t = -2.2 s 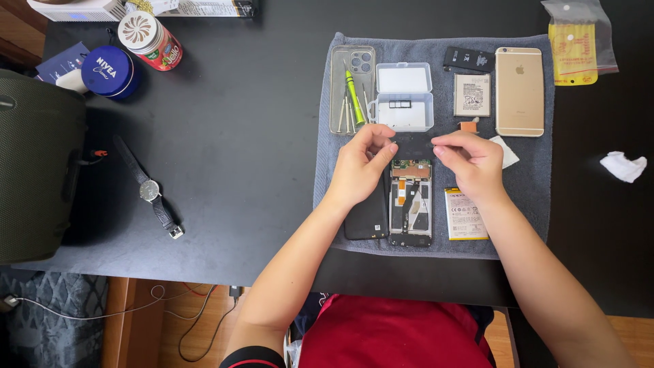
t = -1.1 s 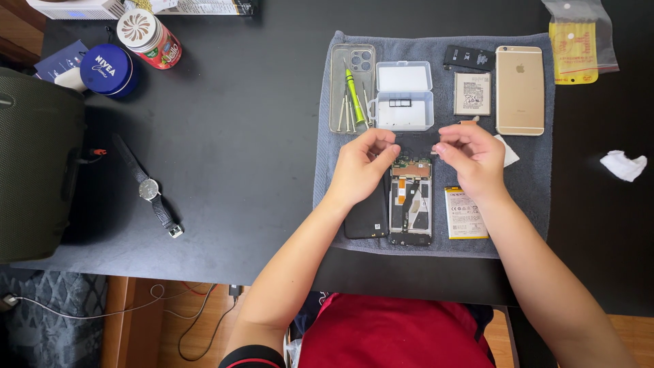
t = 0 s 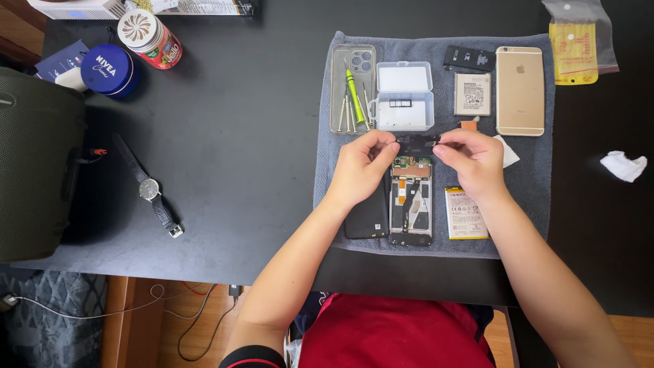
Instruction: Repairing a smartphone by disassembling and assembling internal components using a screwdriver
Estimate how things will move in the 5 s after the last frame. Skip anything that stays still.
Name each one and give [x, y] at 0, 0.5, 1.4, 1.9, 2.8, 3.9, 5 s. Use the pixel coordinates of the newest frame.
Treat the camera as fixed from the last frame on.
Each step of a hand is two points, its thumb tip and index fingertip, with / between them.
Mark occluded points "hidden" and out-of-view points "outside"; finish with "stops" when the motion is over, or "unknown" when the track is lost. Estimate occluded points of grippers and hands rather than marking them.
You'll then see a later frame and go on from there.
black plastic motherboard cover: [415, 145] [420, 115] [399, 112] stops
left hand: [392, 147]/[395, 146] [381, 141]/[383, 140] [385, 151]/[386, 147] [404, 182]/[401, 156] [401, 180]/[395, 176] [396, 182]/[406, 180] [394, 184]/[405, 178]
right hand: [438, 149]/[442, 142] [443, 120]/[446, 107] [448, 141]/[445, 129] [466, 159]/[462, 149] [428, 177]/[428, 175] stops

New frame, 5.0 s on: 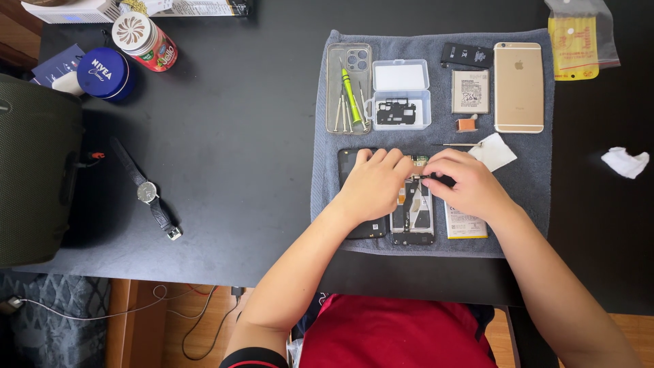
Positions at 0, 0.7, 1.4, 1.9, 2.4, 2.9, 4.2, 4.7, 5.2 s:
left hand: [392, 184]/[403, 179] [394, 185]/[403, 181] [406, 188]/[407, 184] [388, 169]/[389, 167] stops

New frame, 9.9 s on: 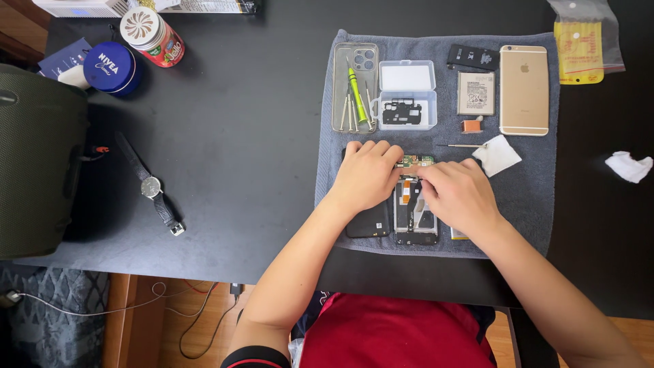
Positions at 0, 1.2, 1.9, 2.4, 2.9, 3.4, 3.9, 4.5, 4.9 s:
right hand: [425, 178]/[422, 179] [427, 184]/[422, 179] [432, 200]/[422, 199] [444, 181]/[437, 175] [432, 180]/[428, 156] [430, 179]/[427, 157] [430, 179]/[428, 164] stops

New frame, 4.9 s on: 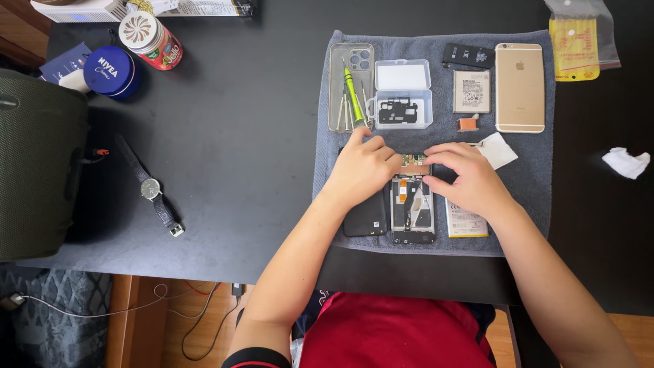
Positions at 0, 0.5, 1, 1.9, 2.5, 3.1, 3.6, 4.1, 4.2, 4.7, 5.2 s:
black phone back cover: [367, 213] [367, 213] [367, 213] [367, 213] [367, 213] [364, 210] [353, 208] [360, 192] stops
left hand: [398, 157]/[390, 164] [399, 158]/[394, 164] [403, 159]/[395, 163] [396, 164]/[389, 165] [397, 165]/[397, 165] [380, 176]/[390, 155] [380, 183]/[392, 153] [400, 168]/[407, 166] [399, 168]/[407, 169] [405, 166]/[405, 167] [407, 167]/[407, 168]

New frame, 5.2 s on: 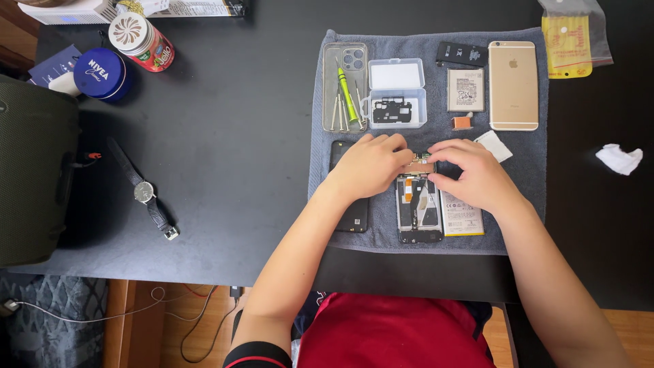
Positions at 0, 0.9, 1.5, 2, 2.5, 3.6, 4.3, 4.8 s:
left hand: [402, 167]/[402, 168] [381, 149]/[390, 141] [383, 161]/[394, 141] [380, 158]/[391, 139] [374, 166]/[376, 155] [390, 180]/[394, 181] stops
right hand: [433, 177]/[430, 163] [433, 177]/[430, 164] [434, 178]/[430, 165] [433, 178]/[429, 164] [434, 177]/[430, 164] [423, 156]/[425, 154] stops

